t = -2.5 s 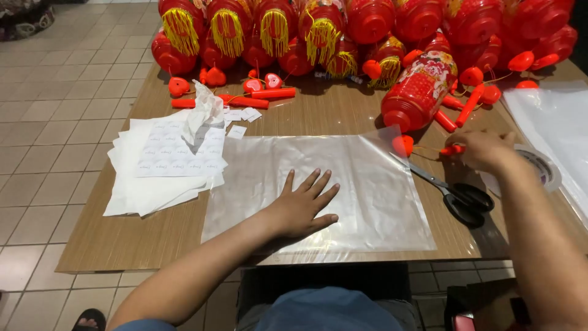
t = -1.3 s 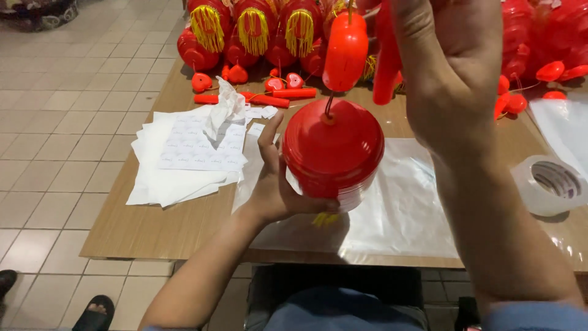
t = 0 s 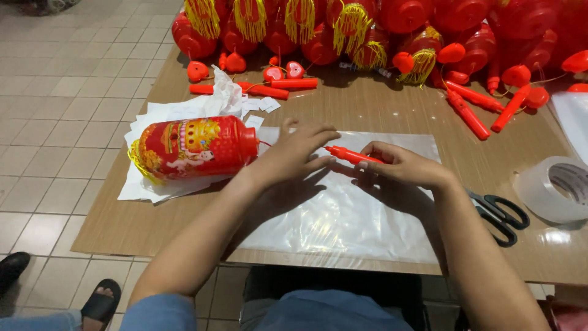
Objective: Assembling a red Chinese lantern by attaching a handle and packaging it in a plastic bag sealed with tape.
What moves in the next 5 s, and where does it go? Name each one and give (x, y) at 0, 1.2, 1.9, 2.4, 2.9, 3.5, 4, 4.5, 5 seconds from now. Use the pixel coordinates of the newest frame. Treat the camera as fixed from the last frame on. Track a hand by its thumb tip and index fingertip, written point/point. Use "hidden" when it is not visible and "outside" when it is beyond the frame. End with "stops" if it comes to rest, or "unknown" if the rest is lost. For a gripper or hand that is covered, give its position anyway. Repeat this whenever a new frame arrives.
red tube lantern handle: (360, 159) (361, 141) (356, 135) (355, 137) (352, 139) (368, 128) (305, 122) stops
left hand: (332, 159)/(338, 135) (331, 141)/(328, 138) (327, 137)/(326, 129) (326, 136)/(325, 129) (327, 137)/(326, 131) (331, 162)/(324, 156) (316, 119)/(320, 122) (318, 119)/(315, 128) (320, 125)/(321, 130)
right hand: (360, 165)/(356, 162) (370, 150)/(376, 142) (383, 130)/(375, 139) (381, 133)/(373, 137) (378, 134)/(370, 139) (377, 143)/(386, 137) (339, 145)/(345, 140) (337, 77)/(336, 63) (343, 80)/(341, 74)

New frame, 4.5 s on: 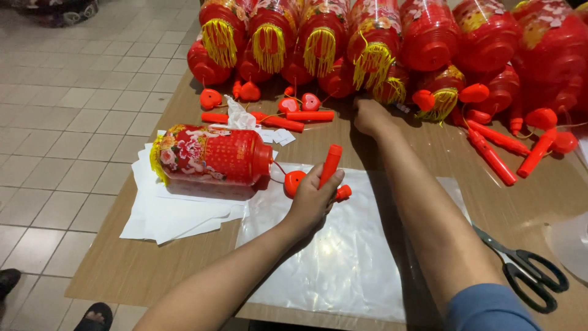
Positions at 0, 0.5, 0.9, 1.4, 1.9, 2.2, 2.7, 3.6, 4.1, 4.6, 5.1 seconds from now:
red tube lantern handle: (330, 167) (331, 170) (350, 189) (350, 189) (348, 187) (348, 188) (348, 186) (357, 197) (360, 201) (383, 180) (390, 190)
blue and white battery: hidden hidden (374, 130) (358, 167) hidden hidden hidden hidden hidden hidden hidden
blue and white battery: hidden hidden hidden hidden hidden hidden (399, 114) (391, 175) (380, 189) (407, 155) (376, 171)
left hand: (342, 171)/(338, 179) (344, 176)/(343, 180) (360, 195)/(360, 196) (358, 195)/(357, 198) (357, 194)/(357, 200) (357, 194)/(356, 200) (356, 192)/(356, 198) (365, 212)/(367, 204) (366, 215)/(370, 206) (360, 195)/(358, 175) (355, 200)/(350, 185)
right hand: (356, 117)/(356, 102) (364, 121)/(361, 114) (375, 128)/(374, 112) (359, 174)/(353, 156) (411, 112)/(406, 103) (398, 122)/(396, 114) (400, 123)/(407, 119) (394, 173)/(392, 161) (374, 198)/(371, 173) (393, 179)/(386, 159) (382, 192)/(379, 173)

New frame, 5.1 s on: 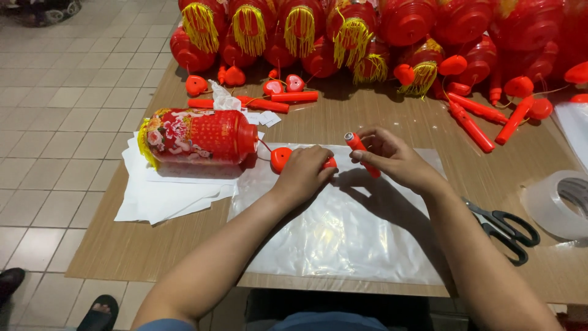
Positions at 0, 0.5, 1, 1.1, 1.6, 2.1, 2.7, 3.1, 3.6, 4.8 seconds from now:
red tube lantern handle: (363, 154) (359, 158) (354, 162) (354, 163) (354, 167) (354, 167) (351, 166) (344, 168) (347, 170) (345, 173)
left hand: (335, 170)/(330, 156) (332, 164)/(332, 150) (333, 164)/(332, 154) (334, 165)/(333, 156) (334, 169)/(334, 159) (335, 168)/(335, 159) (333, 174)/(334, 152) (332, 179)/(333, 166) (332, 179)/(337, 167) (335, 187)/(330, 174)
right hand: (355, 156)/(352, 139) (347, 169)/(343, 148) (345, 173)/(341, 155) (345, 174)/(340, 156) (343, 173)/(336, 158) (341, 175)/(339, 160) (340, 176)/(337, 154) (340, 173)/(330, 170) (338, 174)/(332, 169) (348, 176)/(335, 178)

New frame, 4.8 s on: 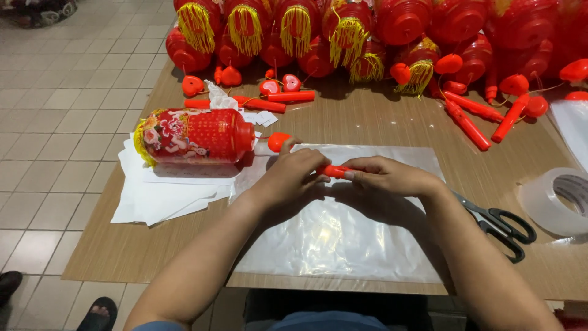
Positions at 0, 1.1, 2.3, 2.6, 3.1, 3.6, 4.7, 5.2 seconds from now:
red lantern with yellow tassel: (195, 137) (195, 137) (195, 137) (195, 137) (195, 137) (195, 137) (310, 126) (304, 113)
red tube lantern handle: (342, 172) (345, 175) (344, 172) (347, 176) (347, 174) (348, 176) (413, 121) (406, 122)
left hand: (332, 186)/(327, 173) (330, 185)/(339, 171) (333, 179)/(329, 167) (335, 190)/(329, 179) (334, 184)/(331, 171) (338, 184)/(338, 170) (298, 161)/(277, 103) (301, 148)/(277, 116)
right hand: (345, 174)/(332, 177) (346, 174)/(338, 185) (346, 175)/(335, 178) (351, 174)/(341, 183) (344, 177)/(332, 180) (349, 172)/(337, 182) (418, 100)/(395, 110) (413, 101)/(397, 110)

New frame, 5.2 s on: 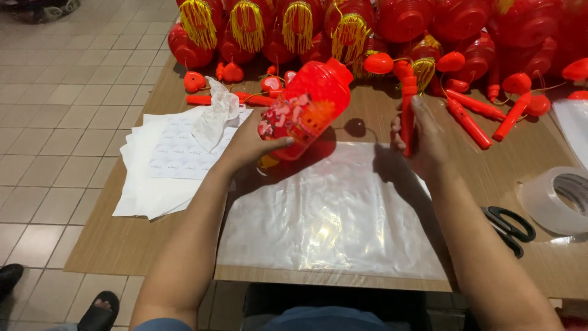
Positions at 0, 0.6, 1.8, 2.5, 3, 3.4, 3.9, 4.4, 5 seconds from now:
red lantern with yellow tassel: (306, 108) (318, 107) (315, 107) (307, 108) (315, 107) (319, 106) (320, 106) stops
red tube lantern handle: (408, 118) (365, 143) (370, 138) (374, 140) (371, 139) stops
left hand: (302, 143)/(279, 111) (296, 131)/(309, 124) (300, 130)/(308, 124) (265, 105)/(303, 120) (276, 111)/(310, 125) (295, 122)/(302, 116) (297, 124)/(300, 114) (298, 124)/(302, 114) (296, 128)/(313, 127)
right hand: (415, 97)/(398, 106) (373, 116)/(350, 137) (379, 118)/(357, 132) (384, 118)/(355, 131) (380, 121)/(354, 130) (379, 120)/(355, 131) (377, 121)/(353, 132) (374, 123)/(352, 134) (360, 129)/(351, 131)

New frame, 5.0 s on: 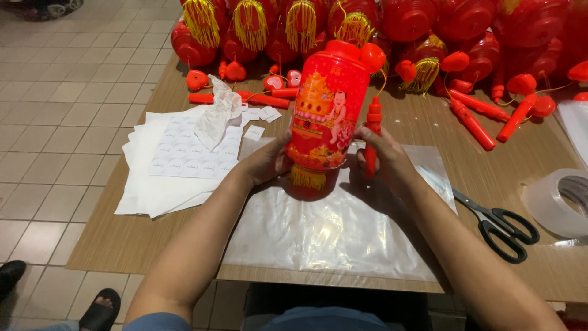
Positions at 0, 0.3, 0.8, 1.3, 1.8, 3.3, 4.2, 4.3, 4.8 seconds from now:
red lantern with yellow tassel: (327, 109) (334, 112) (324, 120) (328, 128) (323, 131) (314, 126) (319, 124) (313, 119) (258, 122)
red tube lantern handle: (372, 141) (379, 136) (378, 139) (377, 138) (375, 141) (368, 145) (376, 138) (378, 134) (385, 129)
left hand: (299, 129)/(316, 128) (305, 141)/(304, 113) (320, 162)/(308, 119) (322, 174)/(316, 124) (329, 171)/(311, 119) (288, 138)/(312, 118) (310, 161)/(304, 106) (311, 163)/(292, 93) (242, 161)/(254, 99)
right hand: (363, 131)/(354, 132) (358, 134)/(364, 131) (350, 140)/(359, 134) (351, 142)/(359, 122) (347, 147)/(355, 126) (372, 128)/(351, 130) (379, 128)/(365, 121) (378, 131)/(373, 118) (383, 146)/(385, 133)

